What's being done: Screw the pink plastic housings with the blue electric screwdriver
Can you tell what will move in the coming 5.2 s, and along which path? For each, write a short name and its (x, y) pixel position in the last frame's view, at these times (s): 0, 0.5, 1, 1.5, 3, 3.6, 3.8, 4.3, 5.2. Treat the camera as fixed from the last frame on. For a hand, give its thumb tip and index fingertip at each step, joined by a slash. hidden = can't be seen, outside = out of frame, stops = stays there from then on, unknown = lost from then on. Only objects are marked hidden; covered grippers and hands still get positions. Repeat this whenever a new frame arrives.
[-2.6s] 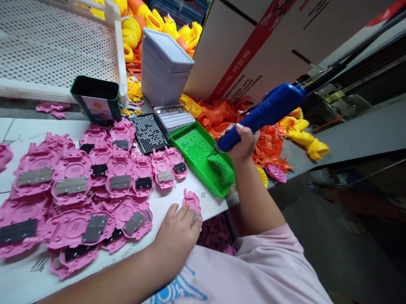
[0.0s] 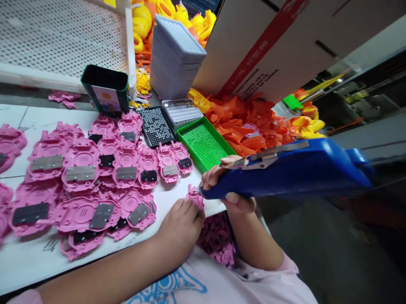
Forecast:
blue electric screwdriver: (282, 173) (344, 147) (293, 124) (288, 126) (282, 164) (307, 147) (310, 130) (290, 127) (290, 129)
pink housing with light gray plate: (195, 203) (208, 220) (162, 161) hidden (169, 166) stops
pink housing with gray plate: (168, 165) (168, 165) (168, 165) (176, 163) (193, 198) stops
left hand: (201, 221)/(203, 216) (206, 222)/(207, 215) (172, 176)/(177, 167) (189, 187)/(193, 177) (197, 219)/(202, 210) stops
right hand: (228, 195)/(224, 170) (291, 156)/(283, 149) (262, 129)/(262, 133) (259, 133)/(256, 135) (237, 179)/(232, 160) (262, 160)/(255, 154) (277, 138)/(275, 136) (265, 133)/(264, 137) (262, 137)/(263, 140)

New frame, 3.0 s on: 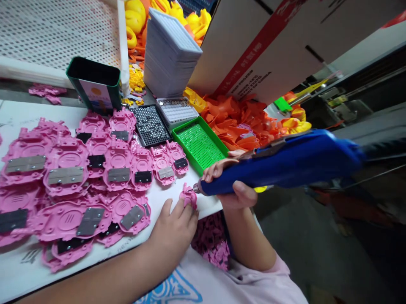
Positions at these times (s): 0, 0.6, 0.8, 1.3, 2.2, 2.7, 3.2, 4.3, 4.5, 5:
blue electric screwdriver: (279, 165) (303, 148) (304, 131) (284, 128) (284, 130) (283, 132) (304, 131) (277, 170) (292, 170) (378, 157)
pink housing with gray plate: (188, 199) (187, 200) (187, 200) (188, 200) (188, 200) (188, 199) (188, 200) (188, 199) (189, 199) (184, 174)
left hand: (192, 221)/(197, 211) (192, 222)/(196, 213) (190, 222)/(196, 213) (189, 222)/(195, 213) (193, 221)/(196, 212) (192, 221)/(196, 213) (192, 221)/(195, 213) (193, 221)/(196, 212) (192, 220)/(196, 210) (200, 219)/(205, 201)
right hand: (234, 181)/(229, 161) (259, 161)/(251, 155) (272, 139)/(269, 137) (260, 134)/(258, 138) (257, 137)/(258, 141) (259, 137)/(257, 139) (276, 140)/(268, 135) (228, 193)/(229, 164) (231, 193)/(223, 173) (311, 161)/(307, 158)

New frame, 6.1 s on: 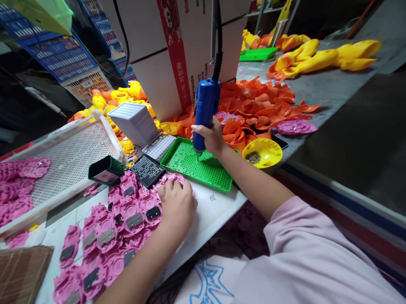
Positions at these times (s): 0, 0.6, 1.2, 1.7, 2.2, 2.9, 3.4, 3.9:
blue electric screwdriver: (205, 115) (205, 116) (215, 139) (205, 151) (197, 162) (204, 105) (197, 136) (201, 130)
left hand: (189, 196)/(187, 194) (213, 234)/(212, 227) (209, 231)/(211, 215) stops
right hand: (192, 126)/(198, 124) (191, 128)/(198, 125) (195, 172)/(191, 158) (189, 181)/(188, 169) (177, 201)/(181, 191) (194, 124)/(199, 121) (201, 129)/(195, 133) (200, 130)/(196, 131)

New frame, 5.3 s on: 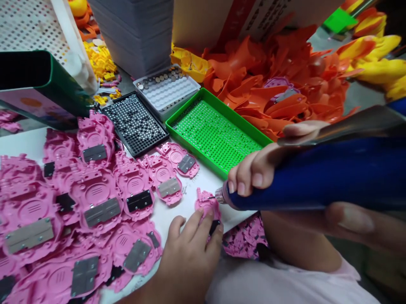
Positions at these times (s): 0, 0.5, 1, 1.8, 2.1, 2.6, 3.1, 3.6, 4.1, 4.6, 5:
blue electric screwdriver: hidden (294, 196) (330, 118) (383, 4) (379, 7) hidden (380, 12) (388, 4) hidden hidden hidden
pink housing with light gray plate: (166, 182) (166, 182) (166, 182) (163, 176) (166, 181) (206, 208) (208, 206) stops
pink housing with black plate: (208, 210) (208, 210) (208, 210) (144, 181) (146, 184) (165, 179) stops
left hand: (220, 238)/(222, 227) (219, 236)/(221, 227) (221, 243)/(225, 231) (167, 203)/(178, 187) (175, 210)/(186, 189) (219, 236)/(222, 221) (220, 234)/(223, 220) stops

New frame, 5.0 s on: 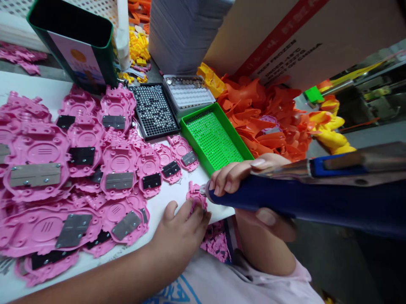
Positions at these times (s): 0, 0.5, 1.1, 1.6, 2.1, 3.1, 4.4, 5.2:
blue electric screwdriver: (311, 193) (362, 98) (344, 96) (362, 98) (352, 178) (375, 194) (344, 110) (345, 109)
pink housing with light gray plate: (197, 199) (196, 200) (196, 199) (197, 198) (196, 200) (197, 200) (149, 174) (148, 187)
pink housing with black plate: (150, 172) (150, 172) (150, 172) (150, 172) (150, 172) (150, 172) hidden (189, 199)
left hand: (203, 225)/(208, 214) (200, 224)/(208, 213) (201, 224)/(208, 213) (200, 224)/(208, 214) (203, 224)/(209, 214) (204, 227)/(209, 216) (166, 189)/(172, 177) (194, 223)/(199, 212)
right hand: (257, 221)/(255, 178) (306, 112)/(307, 107) (288, 114)/(286, 111) (307, 111)/(292, 115) (311, 197)/(292, 178) (295, 220)/(260, 192) (293, 118)/(282, 124) (294, 120)/(287, 122)

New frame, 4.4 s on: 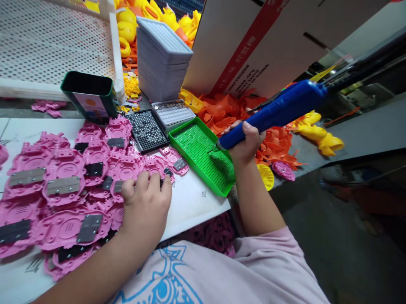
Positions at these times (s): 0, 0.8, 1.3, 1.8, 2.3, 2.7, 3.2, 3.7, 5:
blue electric screwdriver: (273, 114) (272, 114) (272, 115) (274, 113) (287, 137) (267, 152) (251, 164) (321, 113) (284, 111)
pink housing with light gray plate: (147, 179) (148, 188) stops
left hand: (162, 189)/(166, 181) (191, 220)/(194, 210) (191, 222)/(196, 212) (188, 221)/(194, 209) (189, 222)/(195, 209) (190, 222)/(196, 210) (189, 222)/(194, 209) (188, 225)/(193, 211) (189, 236)/(199, 218)
right hand: (245, 124)/(241, 128) (246, 125)/(244, 127) (244, 126)/(242, 127) (249, 122)/(247, 126) (260, 153)/(248, 151) (235, 174)/(226, 161) (207, 190)/(207, 169) (257, 136)/(252, 135) (251, 119)/(254, 122)

